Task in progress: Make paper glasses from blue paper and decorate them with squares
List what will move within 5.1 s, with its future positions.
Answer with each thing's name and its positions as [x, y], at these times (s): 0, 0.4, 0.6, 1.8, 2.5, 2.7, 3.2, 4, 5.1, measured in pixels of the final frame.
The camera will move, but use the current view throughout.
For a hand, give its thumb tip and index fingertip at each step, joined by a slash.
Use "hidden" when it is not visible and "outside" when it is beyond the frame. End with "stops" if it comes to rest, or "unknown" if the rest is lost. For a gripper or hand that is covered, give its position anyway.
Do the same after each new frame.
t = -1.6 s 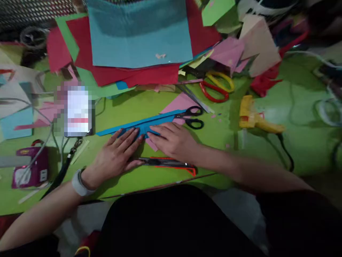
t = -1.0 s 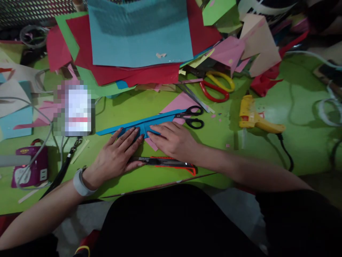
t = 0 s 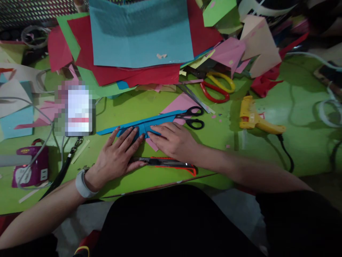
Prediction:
folded bright blue paper: [143, 126] [143, 125] [144, 125] [140, 129] [141, 132] [142, 130] [140, 131] [137, 135] [136, 119]
left hand: [145, 162]/[144, 136] [145, 163]/[145, 136] [145, 164]/[145, 137] [146, 168]/[143, 138] [144, 144]/[131, 152] [149, 148]/[137, 152] [144, 150]/[133, 151] [129, 154]/[114, 160] [147, 118]/[143, 117]
right hand: [155, 140]/[148, 135] [155, 140]/[148, 135] [155, 140]/[148, 135] [145, 141]/[155, 142] [146, 140]/[156, 143] [147, 140]/[155, 143] [146, 141]/[156, 142] [145, 143]/[156, 143] [155, 120]/[155, 122]

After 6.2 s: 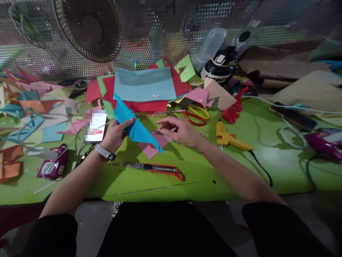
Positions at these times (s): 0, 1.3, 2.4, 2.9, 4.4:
folded bright blue paper: [136, 126] [150, 140] [148, 134] stops
left hand: [136, 118]/[131, 117] [150, 151]/[155, 141] [152, 156]/[156, 136] [152, 156]/[157, 135] [150, 153]/[155, 145]
right hand: [158, 132]/[154, 128] [163, 154]/[155, 154] [157, 148]/[162, 153] [158, 146]/[163, 152] [157, 149]/[164, 151]

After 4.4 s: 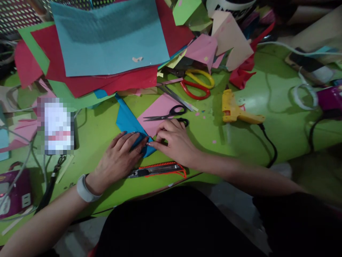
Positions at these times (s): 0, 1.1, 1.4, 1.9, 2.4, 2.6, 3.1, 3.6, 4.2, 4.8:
left hand: [141, 153]/[146, 140] [141, 153]/[148, 141] [140, 153]/[149, 140] [141, 154]/[149, 140] [141, 153]/[148, 140] [141, 152]/[148, 140] [141, 153]/[151, 141] [141, 152]/[149, 142] [141, 153]/[151, 140] [156, 175]/[155, 155]
right hand: [148, 143]/[158, 145] [148, 144]/[157, 145] [148, 144]/[157, 145] [147, 144]/[157, 144] [147, 144]/[157, 144] [147, 144]/[157, 145] [153, 150]/[149, 141] [164, 169]/[150, 152] [167, 171]/[150, 148] [167, 168]/[153, 148]

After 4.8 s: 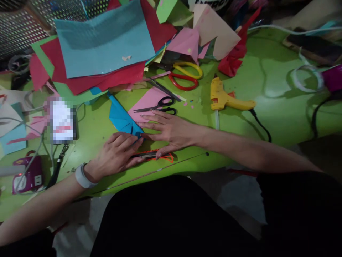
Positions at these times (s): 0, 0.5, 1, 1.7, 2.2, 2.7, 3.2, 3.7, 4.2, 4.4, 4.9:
folded bright blue paper: [125, 120] [123, 121] [124, 123] [123, 124] [122, 125] [122, 130] [100, 133] [115, 133] [127, 135] [127, 130] [127, 126]
left hand: [142, 159]/[143, 142] [144, 164]/[143, 144] [138, 171]/[138, 150] [137, 170]/[141, 155] [138, 171]/[142, 155] [110, 166]/[112, 152] [99, 158]/[104, 136] [73, 134]/[65, 107] [113, 116]/[113, 110] [112, 116]/[105, 103] [119, 134]/[122, 121]
right hand: [155, 155]/[142, 138] [155, 155]/[141, 137] [155, 155]/[141, 138] [144, 143]/[152, 144] [145, 144]/[151, 142] [137, 141]/[146, 135] [104, 150]/[115, 144] [133, 122]/[124, 109] [139, 151]/[130, 153] [139, 140]/[130, 145] [138, 146]/[129, 146]

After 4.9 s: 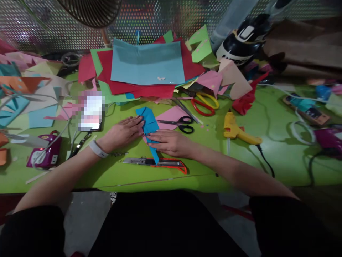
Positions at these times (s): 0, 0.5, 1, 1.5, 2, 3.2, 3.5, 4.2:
folded bright blue paper: [150, 129] [150, 125] [149, 122] stops
left hand: [142, 134]/[145, 124] [149, 142]/[146, 122] [148, 142]/[148, 122] [147, 140]/[149, 122] [148, 140]/[147, 122] [142, 133]/[146, 124] [143, 139]/[149, 124] unknown
right hand: [157, 149]/[147, 147] [152, 148]/[150, 149] [147, 136]/[153, 140] [147, 135]/[153, 138] [146, 133]/[152, 137] [147, 134]/[152, 135] [147, 134]/[152, 135] [149, 149]/[146, 134]

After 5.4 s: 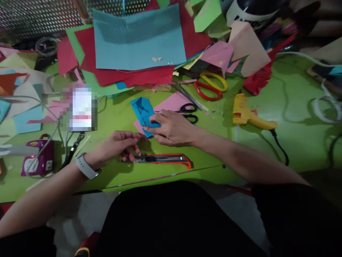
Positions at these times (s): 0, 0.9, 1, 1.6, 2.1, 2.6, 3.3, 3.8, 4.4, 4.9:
left hand: [142, 140]/[147, 141] [142, 139]/[147, 136] [142, 141]/[148, 137] [142, 136]/[144, 133] [137, 139]/[149, 135] [137, 139]/[149, 138] [139, 144]/[148, 143] [141, 149]/[148, 142] [142, 147]/[146, 141] [144, 152]/[150, 137]
right hand: [153, 135]/[144, 130] [153, 136]/[145, 128] [153, 136]/[144, 128] [154, 137]/[144, 128] [156, 135]/[145, 128] [157, 134]/[147, 130] [156, 135]/[152, 132] [154, 128]/[148, 124] [155, 135]/[159, 138] [161, 134]/[164, 138]

